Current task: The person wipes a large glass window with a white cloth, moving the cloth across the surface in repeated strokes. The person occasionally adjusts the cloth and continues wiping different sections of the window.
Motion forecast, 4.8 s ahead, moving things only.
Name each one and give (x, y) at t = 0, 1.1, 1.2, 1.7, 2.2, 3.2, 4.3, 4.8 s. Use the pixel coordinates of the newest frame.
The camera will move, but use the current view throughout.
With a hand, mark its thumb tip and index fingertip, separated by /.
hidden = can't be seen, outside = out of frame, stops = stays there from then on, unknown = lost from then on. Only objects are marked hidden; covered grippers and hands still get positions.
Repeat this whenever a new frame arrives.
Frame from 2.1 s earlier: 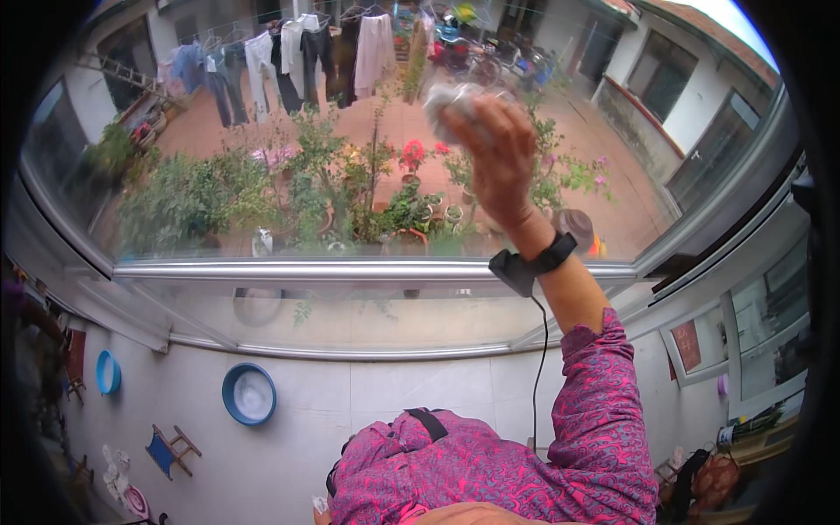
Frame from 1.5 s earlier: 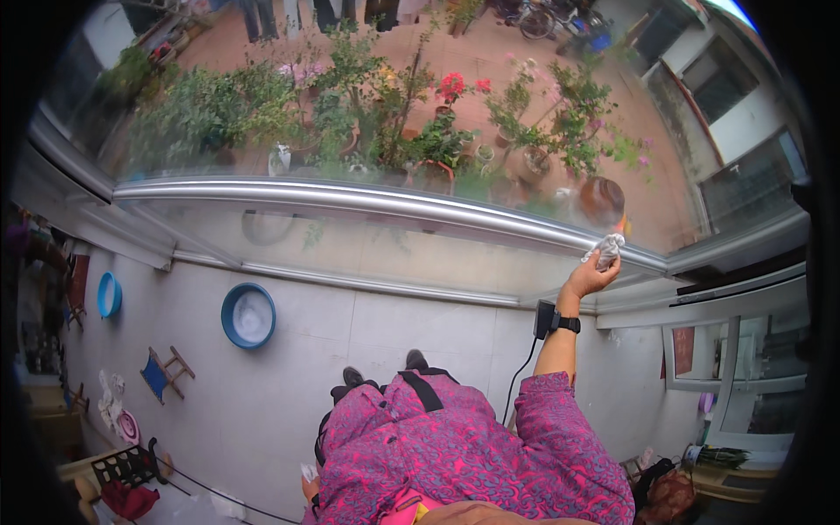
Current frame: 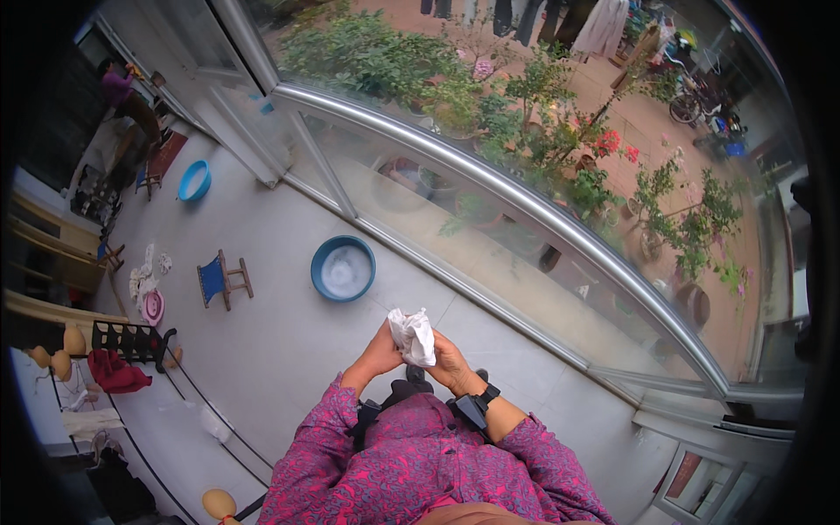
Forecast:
white wadded cloth: (411, 335) (538, 93) (554, 100) outside hidden hidden hidden hidden
grayish-white crumpled cloth: hidden (608, 368) (610, 371) (603, 350) (586, 340) (578, 328) (576, 328) (546, 306)
left hand: (419, 354)/(412, 314) (551, 101)/(502, 53) (565, 116)/(548, 78) outside unknown
right hand: (425, 331)/(407, 322) (634, 374)/(623, 352) (637, 378)/(631, 357) (625, 363)/(623, 342) (609, 347)/(599, 332) (605, 332)/(584, 319) (593, 339)/(584, 321) (563, 323)/(559, 302)

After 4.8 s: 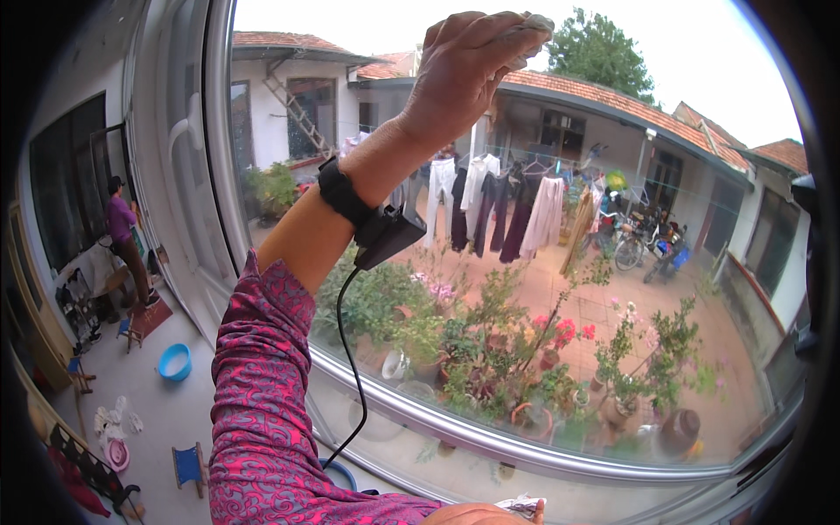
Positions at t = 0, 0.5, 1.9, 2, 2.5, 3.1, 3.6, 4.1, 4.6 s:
white wadded cloth: (529, 39) (253, 85) (237, 112) (243, 157) (253, 195) (299, 227) (244, 141) (245, 144) (273, 197)
grayish-white crumpled cloth: (521, 507) (506, 509) (445, 493) (446, 493) (457, 502) (459, 498) (465, 506) (467, 510) (474, 505)
left hand: (499, 51)/(523, 25) (261, 86)/(254, 70) (242, 130)/(237, 109) (245, 179)/(243, 156) (256, 211)/(250, 190) (288, 238)/(296, 225) (252, 160)/(245, 139) (248, 163)/(242, 140) (272, 207)/(269, 186)
right hand: (539, 515)/(532, 500) (518, 521)/(516, 507) (467, 504)/(464, 489) (468, 503)/(466, 487) (473, 517)/(469, 501) (479, 514)/(476, 498) (482, 521)/(482, 505) (483, 524)/(484, 509) (493, 508)/(481, 508)

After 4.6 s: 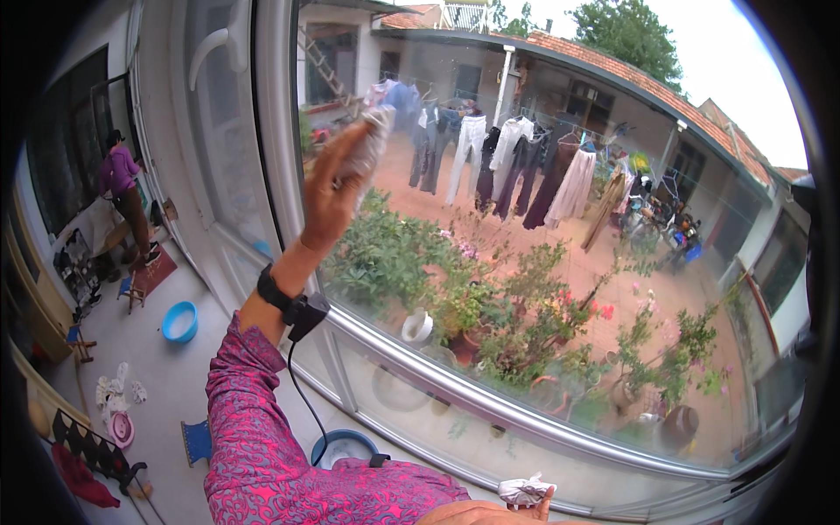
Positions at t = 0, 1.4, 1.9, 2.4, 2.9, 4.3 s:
white wadded cloth: (369, 144) (325, 9) outside (401, 97) (473, 280) (333, 228)
left hand: (364, 159)/(365, 129) (331, 34)/(322, 5) (332, 2)/outside (396, 111)/(403, 93) (456, 273)/(475, 271) (331, 231)/(322, 220)
right hand: (542, 494)/(531, 494) (540, 494)/(532, 497) (536, 494)/(529, 497) (545, 495)/(532, 490) (549, 502)/(547, 486) (546, 503)/(538, 492)

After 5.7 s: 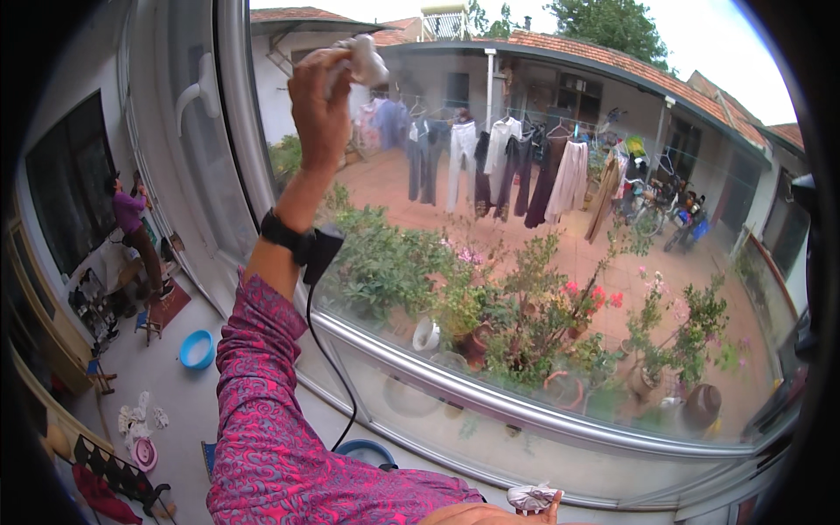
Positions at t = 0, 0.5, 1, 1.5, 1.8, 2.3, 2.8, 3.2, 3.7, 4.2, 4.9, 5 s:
white wadded cloth: (364, 62) (469, 182) (461, 255) (328, 23) (552, 300) (401, 123) (351, 27) (555, 332) (539, 85) (514, 70) (612, 203) (623, 225)
grayish-white crumpled cloth: (533, 497) (537, 493) (539, 497) (537, 503) (538, 494) (546, 511) (543, 510) (550, 501) (560, 510) (568, 512) (580, 516) (581, 513)
left hand: (358, 83)/(359, 66) (438, 182)/(454, 171) (425, 234)/(439, 222) (326, 34)/(320, 22) (525, 290)/(551, 290) (392, 147)/(392, 127) (355, 46)/(352, 25) (531, 321)/(560, 326) (506, 110)/(525, 84) (503, 97)/(526, 72) (563, 102)/(574, 77) (592, 239)/(618, 224)
right hand: (550, 499)/(538, 491) (559, 499)/(551, 488) (561, 505)/(552, 495) (561, 508)/(552, 500) (563, 506)/(564, 491) (560, 521)/(561, 506) (566, 522)/(569, 508) (574, 513)/(577, 497) (582, 521)/(587, 506) (591, 520)/(594, 504) (603, 524)/(604, 510) (604, 522)/(606, 507)

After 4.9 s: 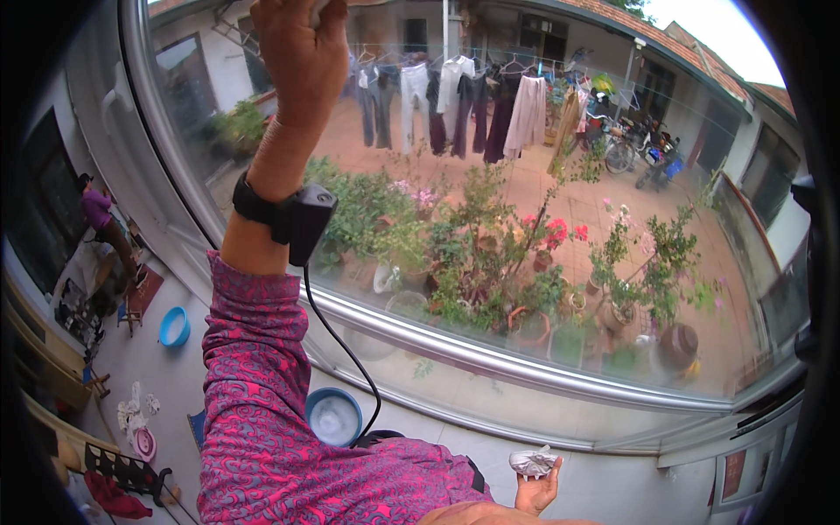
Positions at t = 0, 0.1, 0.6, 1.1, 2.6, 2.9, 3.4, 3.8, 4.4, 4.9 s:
white wadded cloth: (443, 91) (468, 114) outside outside (697, 233) outside hidden hidden outside (729, 130)
grayish-white crumpled cloth: (533, 462) (533, 459) (536, 462) (536, 465) (573, 467) (574, 470) (581, 458) (578, 467) (575, 461) (574, 458)
left hand: (352, 7)/outside (432, 137)/(454, 113) outside (418, 10)/outside (630, 93)/(665, 87) outside unknown
right hand: (557, 473)/(560, 457) (558, 471)/(562, 454) (562, 470)/(563, 454) (562, 472)/(564, 456) (594, 476)/(596, 460) (592, 477)/(588, 464) (600, 467)/(593, 453) (594, 471)/(588, 460) (592, 467)/(586, 455) (596, 468)/(598, 451)

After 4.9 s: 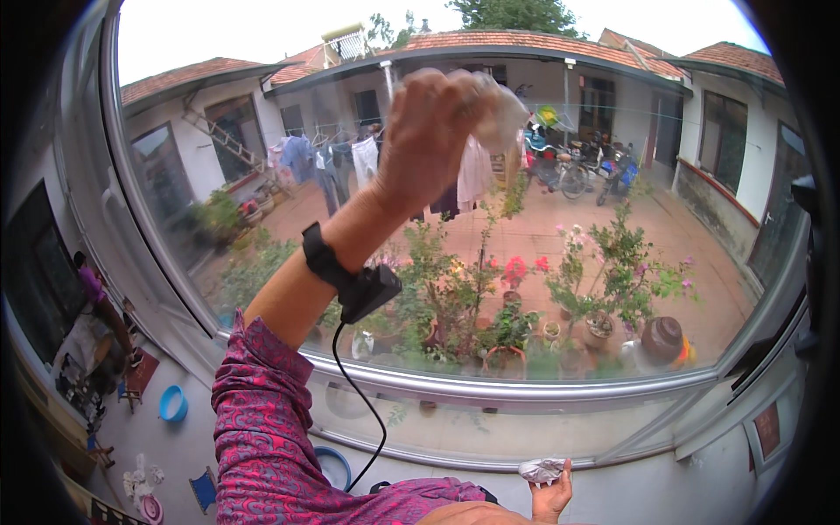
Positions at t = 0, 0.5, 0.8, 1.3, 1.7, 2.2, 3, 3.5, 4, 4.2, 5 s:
white wadded cloth: (495, 113) (464, 15) (543, 319) (553, 274) (450, 406) (428, 462) (413, 470) (441, 458) (428, 456) (434, 457) (380, 456)
grayish-white crumpled cloth: (542, 470) (558, 489) (561, 481) (564, 487) (558, 488) (451, 483) (450, 486) (488, 487) (475, 491) (469, 490) (489, 494)
left hand: (463, 130)/(485, 109) (455, 27)/outside (537, 312)/(561, 307) (527, 284)/(559, 271) (450, 398)/(452, 388) (423, 455)/(429, 452) (397, 453)/(398, 444) (426, 456)/(432, 450) (415, 456)/(417, 446) (420, 459)/(423, 450) (383, 457)/(381, 443)
right hand: (567, 475)/(569, 460) (581, 494)/(584, 480) (585, 488)/(587, 474) (588, 491)/(589, 474) (579, 483)/(578, 463) (447, 477)/(445, 462) (444, 472)/(443, 466) (479, 484)/(470, 465) (465, 497)/(453, 468) (463, 492)/(449, 471) (488, 483)/(483, 464)

